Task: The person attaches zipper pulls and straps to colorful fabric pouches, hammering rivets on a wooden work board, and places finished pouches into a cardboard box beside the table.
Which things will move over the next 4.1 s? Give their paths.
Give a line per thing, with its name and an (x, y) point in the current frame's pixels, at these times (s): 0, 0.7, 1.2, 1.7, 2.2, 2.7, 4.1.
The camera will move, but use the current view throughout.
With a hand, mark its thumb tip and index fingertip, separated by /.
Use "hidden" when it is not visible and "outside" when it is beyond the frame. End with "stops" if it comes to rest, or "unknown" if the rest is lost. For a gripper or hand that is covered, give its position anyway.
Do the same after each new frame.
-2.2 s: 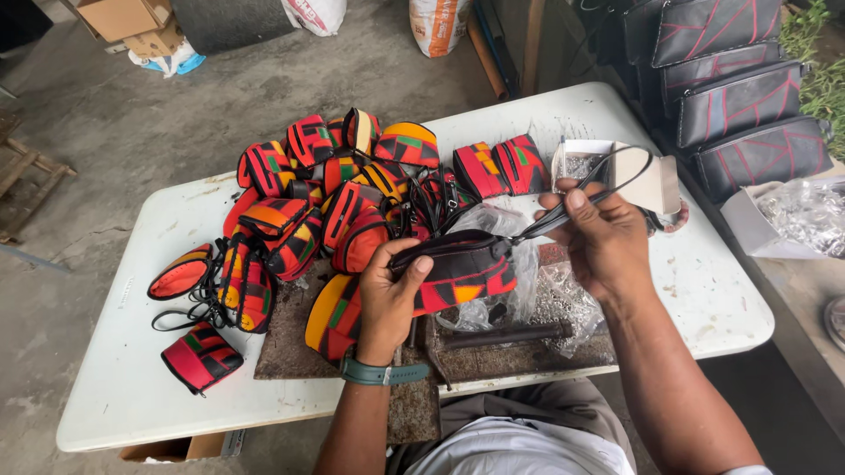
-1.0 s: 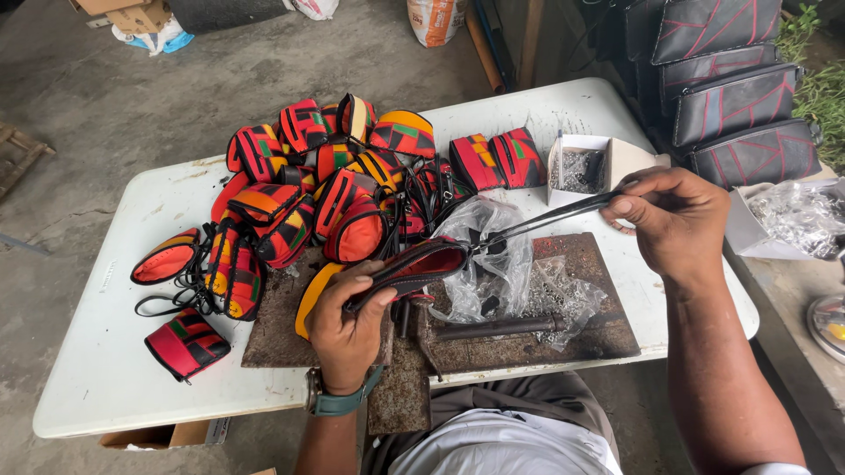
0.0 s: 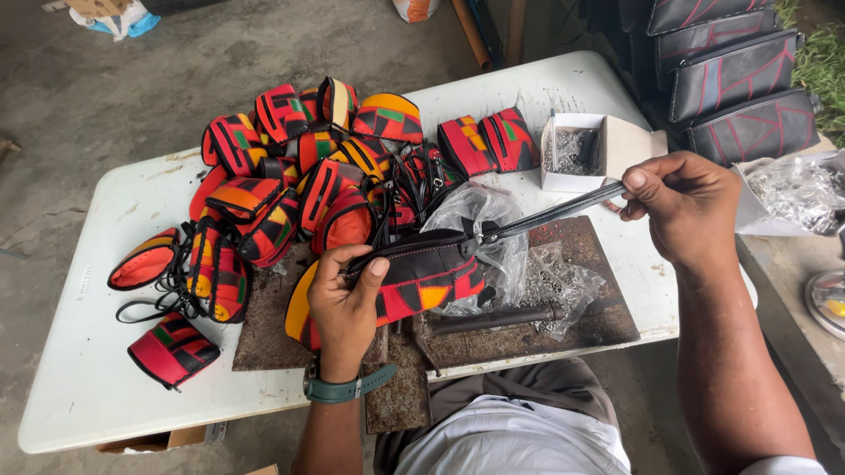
patterned pouch with black wrist strap: (420, 274) (554, 88) (589, 76) hidden hidden hidden hidden
red zip pouch with black triangles: (231, 142) (231, 142) (231, 142) (231, 142) (231, 142) (227, 146) (169, 136)
red zip pouch with green patch: (280, 113) (280, 113) (280, 113) (280, 113) (280, 113) (282, 129) (238, 171)
patterned pouch with cream band: (337, 103) (337, 103) (337, 103) (337, 103) (337, 103) (349, 136) (329, 155)
patterned pouch with yellow band: (388, 117) (388, 117) (388, 117) (388, 117) (388, 117) (388, 117) (411, 107)
left hand: (382, 262)/(367, 250) (426, 242)/(404, 213) (511, 261)/(502, 250) (320, 150)/(316, 156) (259, 36)/(216, 9) (273, 106)/(251, 104) (151, 124)/(117, 97)
right hand: (631, 175)/(635, 182) (581, 94)/(593, 64) (596, 66)/(609, 60) (510, 70)/(522, 34) (311, 49)/(315, 20) (309, 137)/(296, 105) (409, 110)/(395, 83)

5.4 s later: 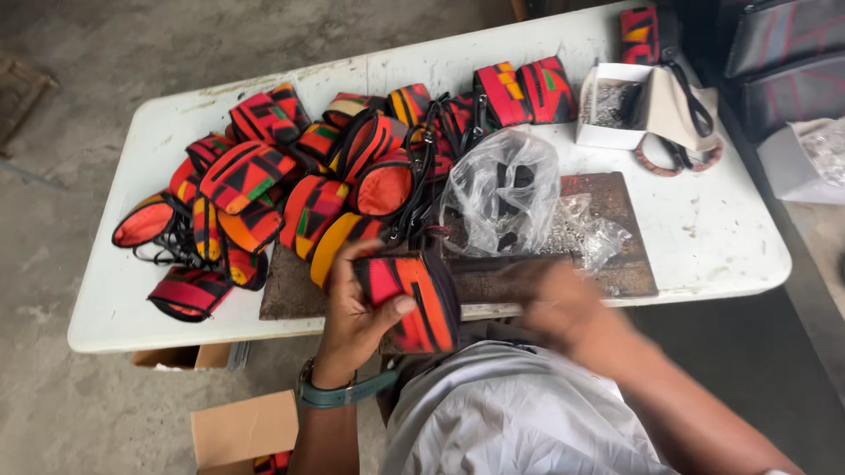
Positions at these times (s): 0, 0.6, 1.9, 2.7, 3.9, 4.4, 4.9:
red, orange and yellow zip pouch: (409, 301) (444, 273) (413, 251) (483, 175) (439, 257) (434, 270) (432, 277)
left hand: (409, 301)/(383, 244) (461, 274)/(437, 257) (377, 220)/(371, 209) (496, 161)/(486, 127) (421, 238)/(405, 224) (423, 259)/(406, 246) (420, 266)/(405, 252)
right hand: (529, 332)/(525, 321) (582, 230)/(583, 224) (469, 241)/(469, 227) (547, 194)/(530, 184) (600, 213)/(576, 202) (606, 219)/(572, 204) (602, 205)/(587, 195)

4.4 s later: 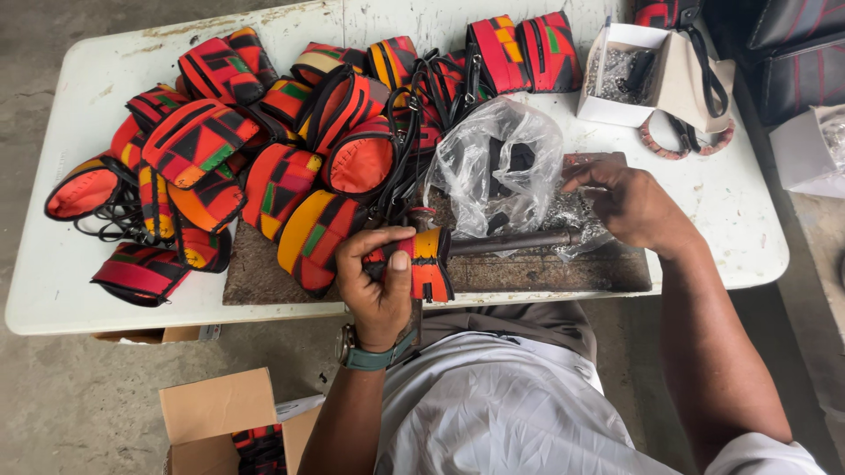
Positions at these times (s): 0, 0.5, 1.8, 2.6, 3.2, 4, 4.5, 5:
red, orange and yellow zip pouch: (415, 265) (412, 271) (455, 240) (454, 243) (460, 240) (446, 246) (442, 247) (425, 248)
left hand: (402, 253)/(383, 236) (399, 259)/(382, 242) (456, 227)/(428, 204) (457, 228)/(430, 207) (463, 226)/(442, 207) (462, 254)/(441, 219) (458, 257)/(439, 219) (426, 243)/(410, 225)
right hand: (603, 207)/(567, 189) (599, 190)/(584, 179) (483, 235)/(500, 213) (487, 240)/(518, 225) (496, 249)/(512, 224) (471, 256)/(494, 232) (467, 267)/(480, 263) (587, 213)/(589, 207)

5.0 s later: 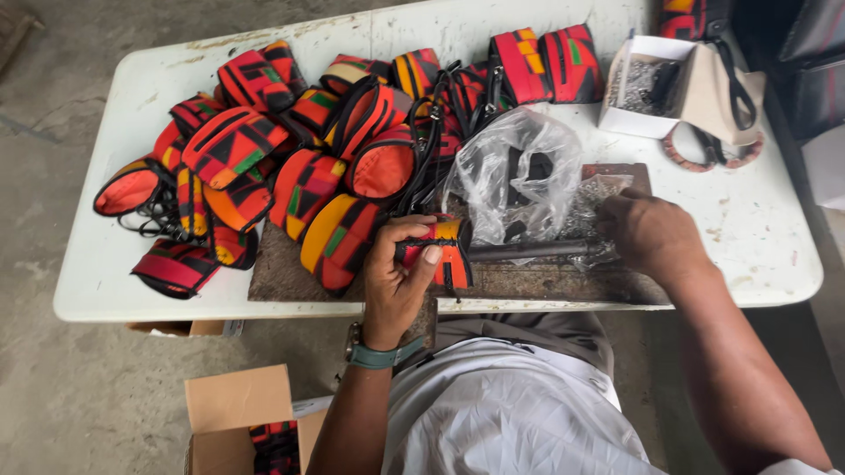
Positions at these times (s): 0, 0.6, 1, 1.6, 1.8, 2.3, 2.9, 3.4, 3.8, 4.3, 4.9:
red, orange and yellow zip pouch: (437, 252) (430, 259) (439, 254) (448, 252) (450, 252) (447, 253) (452, 247) (433, 250) (316, 193) (297, 178) (298, 184)
black wrist strap with metal ring: hidden hidden hidden hidden hidden hidden hidden hidden (426, 117) (426, 117) (450, 86)
left hand: (438, 248)/(423, 230) (432, 248)/(413, 225) (446, 249)/(419, 228) (459, 251)/(429, 227) (462, 254)/(427, 231) (452, 256)/(422, 227) (470, 260)/(425, 226) (443, 275)/(401, 236) (352, 229)/(302, 215) (329, 207)/(303, 192) (433, 110)/(435, 118)
right hand: (603, 223)/(605, 217) (614, 201)/(617, 196) (530, 226)/(532, 216) (487, 249)/(501, 224) (484, 249)/(498, 226) (481, 252)/(482, 216) (485, 260)/(501, 219) (452, 278)/(464, 259) (429, 278)/(429, 249) (546, 219)/(543, 208) (595, 212)/(598, 204)

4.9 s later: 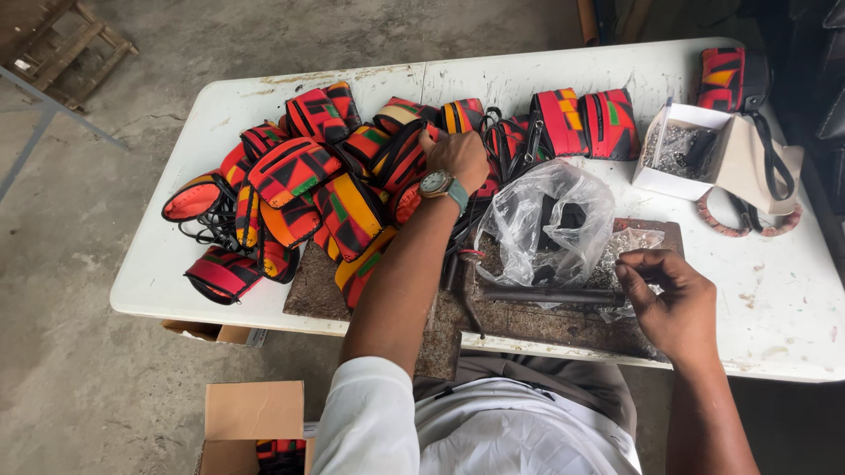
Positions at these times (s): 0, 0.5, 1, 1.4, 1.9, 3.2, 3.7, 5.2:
black wrist strap with metal ring: (491, 139) (496, 101) (479, 186) (470, 272) (483, 277) (531, 288) (530, 293) (515, 317)
small black leather tab: hidden hidden hidden hidden hidden (557, 269) (553, 267) (537, 278)
left hand: (473, 158)/(474, 165) (448, 109)/(451, 104) (413, 184)/(415, 185) (445, 206)/(447, 211) (473, 215)/(468, 224) (549, 263)/(541, 266) (539, 261)/(537, 261) (526, 288)/(534, 266)
right hand: (624, 270)/(627, 262) (612, 257)/(616, 250) (588, 266)/(579, 254) (549, 278)/(542, 274) (560, 260)/(558, 248) (563, 280)/(560, 262) (558, 266)/(549, 256) (552, 291)/(551, 283)

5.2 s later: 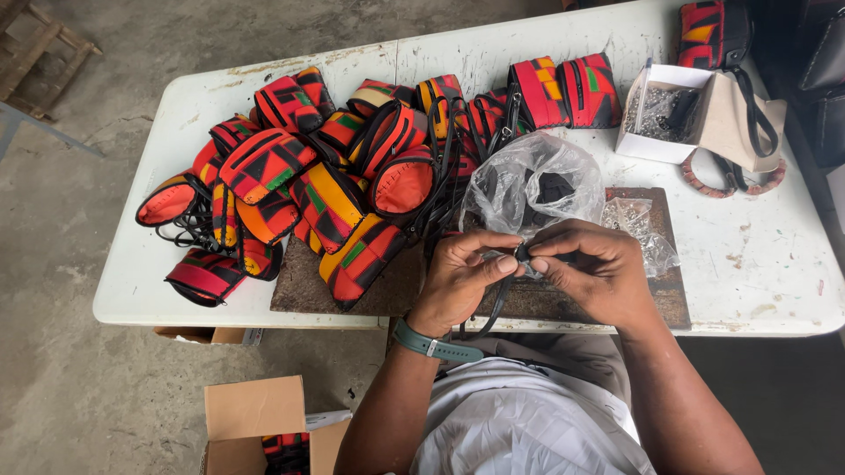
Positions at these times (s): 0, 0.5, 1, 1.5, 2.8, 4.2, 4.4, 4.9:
red, orange and yellow zip pouch: (327, 205) (327, 205) (327, 205) (327, 205) (327, 205) (452, 224) (454, 216) (481, 225)
black wrist strap with metal ring: (502, 293) (497, 305) (490, 297) (509, 306) (480, 280) (494, 301) (498, 302) (475, 329)
small black leather tab: (523, 252) (518, 262) (518, 265) (513, 270) (486, 270) (465, 262) stops
left hand: (512, 263)/(519, 241) (511, 277)/(510, 255) (508, 281)/(504, 253) (511, 289)/(502, 251) (492, 277)/(478, 240) (449, 251)/(456, 255) (455, 265)/(462, 267) (478, 251)/(467, 267)
right hand: (538, 265)/(537, 256) (533, 279)/(533, 268) (538, 281)/(546, 270) (525, 286)/(539, 279) (497, 279)/(488, 259) (476, 267)/(491, 249) (479, 270)/(498, 257) (501, 287)/(497, 277)

